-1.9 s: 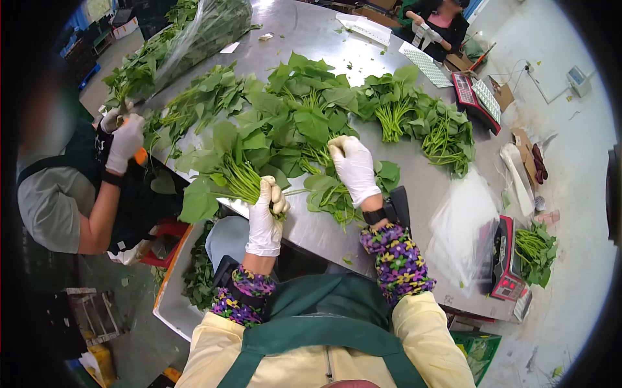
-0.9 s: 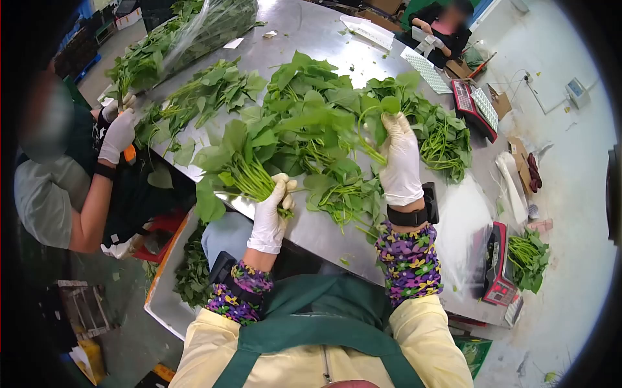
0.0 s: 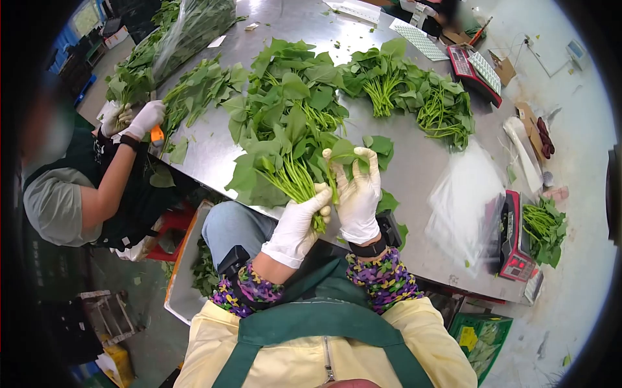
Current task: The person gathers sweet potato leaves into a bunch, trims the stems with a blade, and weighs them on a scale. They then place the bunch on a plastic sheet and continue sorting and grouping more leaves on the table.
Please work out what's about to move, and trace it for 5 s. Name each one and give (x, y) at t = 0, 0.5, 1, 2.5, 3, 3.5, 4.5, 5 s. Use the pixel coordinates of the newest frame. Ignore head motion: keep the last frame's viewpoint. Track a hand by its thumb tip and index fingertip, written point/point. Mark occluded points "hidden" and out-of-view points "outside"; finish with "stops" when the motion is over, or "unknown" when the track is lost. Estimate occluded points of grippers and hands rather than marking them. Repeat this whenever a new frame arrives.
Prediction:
bunch of sweet potato leaves: (282, 173) (284, 137) (271, 150) (216, 145) (190, 155) (197, 159) (203, 160) (229, 156)
left hand: (326, 190)/(324, 188) (321, 171)/(316, 162) (315, 167)/(313, 168) (244, 156)/(249, 153) (217, 155)/(223, 144) (228, 157)/(234, 155) (238, 156)/(241, 156) (275, 164)/(274, 163)
right hand: (358, 162)/(357, 150) (324, 190)/(324, 191) (374, 169)/(367, 171) (327, 162)/(335, 176) (311, 182)/(307, 180) (317, 145)/(324, 143) (352, 139)/(349, 145) (287, 182)/(293, 176)

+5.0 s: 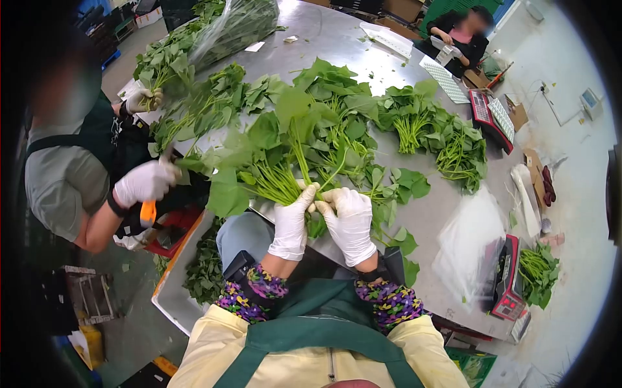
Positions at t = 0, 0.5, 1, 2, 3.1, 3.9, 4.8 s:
bunch of sweet potato leaves: (266, 169) (275, 166) (287, 165) (275, 169) (280, 166) (237, 173) (273, 175)
left hand: (312, 185)/(310, 184) (307, 188)/(307, 184) (317, 193)/(318, 187) (312, 190)/(313, 188) (306, 189)/(313, 180) (277, 175)/(282, 175) (311, 191)/(312, 186)
right hand: (320, 205)/(327, 201) (322, 188)/(320, 187) (326, 178)/(327, 168) (317, 207)/(322, 203) (318, 213)/(313, 221) (349, 168)/(352, 162) (320, 193)/(321, 195)

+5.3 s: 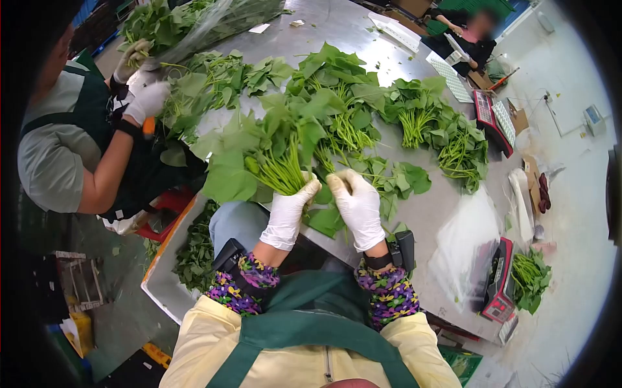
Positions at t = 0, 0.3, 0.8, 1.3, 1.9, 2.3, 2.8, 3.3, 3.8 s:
bunch of sweet potato leaves: (270, 159) (282, 159) (278, 157) (285, 155) (280, 156) (265, 151) (235, 156) (234, 160) (261, 159)
left hand: (316, 182)/(312, 176) (320, 188)/(318, 182) (304, 177)/(312, 176) (308, 181)/(317, 182) (311, 181)/(318, 178) (298, 171)/(303, 176) (270, 163)/(277, 169) (268, 165)/(275, 169) (295, 171)/(299, 171)
right hand: (330, 178)/(335, 182) (321, 177)/(333, 182) (363, 176)/(346, 202) (339, 182)/(340, 181) (320, 191)/(325, 186) (317, 192)/(323, 189) (382, 147)/(366, 156) (426, 182)/(409, 184) (319, 195)/(322, 194)

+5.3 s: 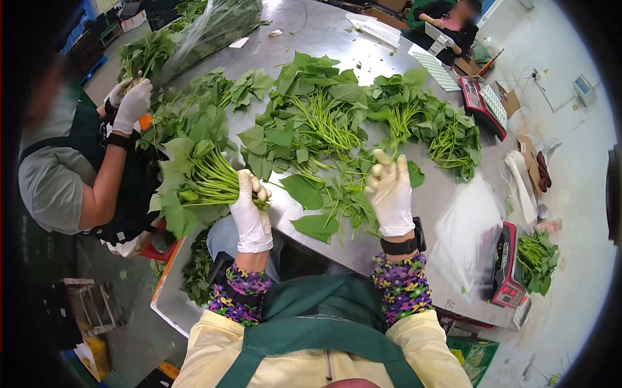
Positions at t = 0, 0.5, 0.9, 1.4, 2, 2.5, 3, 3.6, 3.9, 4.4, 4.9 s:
bunch of sweet potato leaves: (206, 175) (214, 173) (223, 172) (245, 168) (251, 166) (261, 167) (255, 169) (250, 168) (253, 166) (254, 164) (269, 157)
left hand: (243, 173)/(250, 174) (252, 172)/(259, 177) (263, 173)/(267, 178) (280, 178)/(280, 175) (289, 183)/(293, 181) (309, 191)/(303, 189) (298, 191)/(293, 187) (283, 183)/(286, 179) (286, 183)/(287, 181) (287, 184)/(293, 184) (301, 192)/(308, 196)
right hand: (404, 157)/(378, 156) (339, 152)/(347, 150) (336, 155)/(335, 160) (298, 199)/(302, 196) (332, 181)/(330, 181) (301, 183)/(311, 179) (312, 200)/(315, 200) (333, 188)/(328, 186) (302, 205)/(307, 201) (310, 201)/(313, 201) (307, 173)/(307, 149)

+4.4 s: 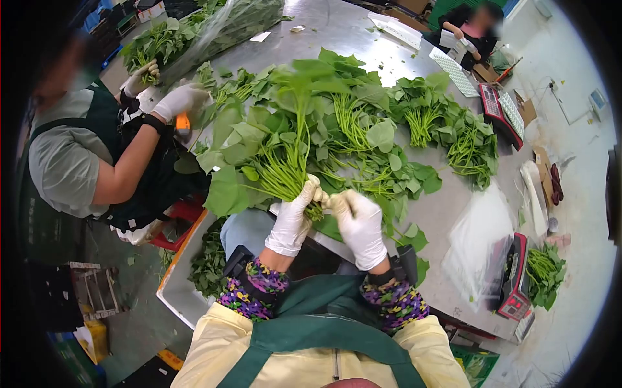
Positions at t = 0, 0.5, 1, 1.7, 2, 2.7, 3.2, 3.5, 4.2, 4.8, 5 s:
bunch of sweet potato leaves: (276, 159) (292, 153) (292, 155) (261, 152) (236, 161) (251, 160) (275, 155) (271, 154) (304, 153) (231, 157) (228, 159)
left hand: (309, 182)/(315, 182) (322, 191)/(329, 195) (313, 186)/(323, 195) (288, 172)/(302, 174) (272, 170)/(280, 169) (294, 173)/(298, 178) (306, 179)/(305, 172) (299, 179)/(302, 174) (334, 203)/(335, 203) (276, 169)/(282, 167) (274, 169)/(278, 168)
right hand: (332, 200)/(334, 201) (330, 172)/(331, 148) (327, 192)/(330, 188) (383, 172)/(380, 161) (364, 149)/(370, 146) (343, 180)/(350, 182) (323, 192)/(327, 189) (360, 188)/(356, 191) (339, 170)/(333, 170) (344, 167)/(352, 163) (382, 146)/(373, 151)

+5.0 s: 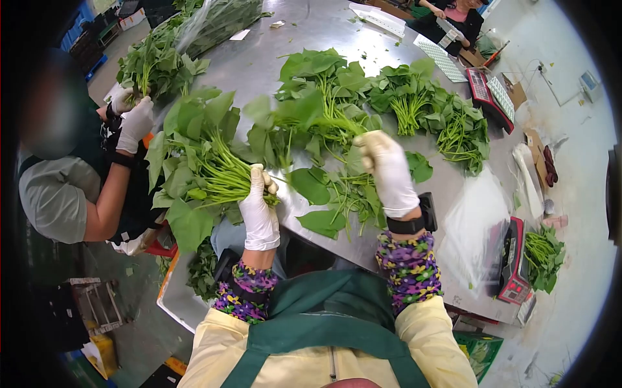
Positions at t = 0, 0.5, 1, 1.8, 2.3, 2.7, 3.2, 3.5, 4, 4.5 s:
bunch of sweet potato leaves: (210, 163) (215, 165) (226, 165) (240, 156) (238, 153) (225, 158) (237, 160) (228, 164) (269, 154) (215, 164)
left hand: (256, 169)/(261, 167) (261, 170)/(266, 172) (277, 171)/(279, 171) (281, 176)/(286, 172) (280, 175)/(280, 167) (270, 170)/(272, 164) (283, 175)/(287, 167) (264, 171)/(270, 168) (307, 194)/(311, 186) (262, 169)/(264, 165)
right hand: (366, 137)/(357, 143) (365, 175)/(358, 182) (364, 169)/(359, 172) (319, 185)/(318, 186) (356, 167)/(356, 157) (369, 152)/(366, 150) (297, 189)/(299, 183) (360, 166)/(348, 167) (305, 165)/(305, 159) (344, 157)/(346, 149)

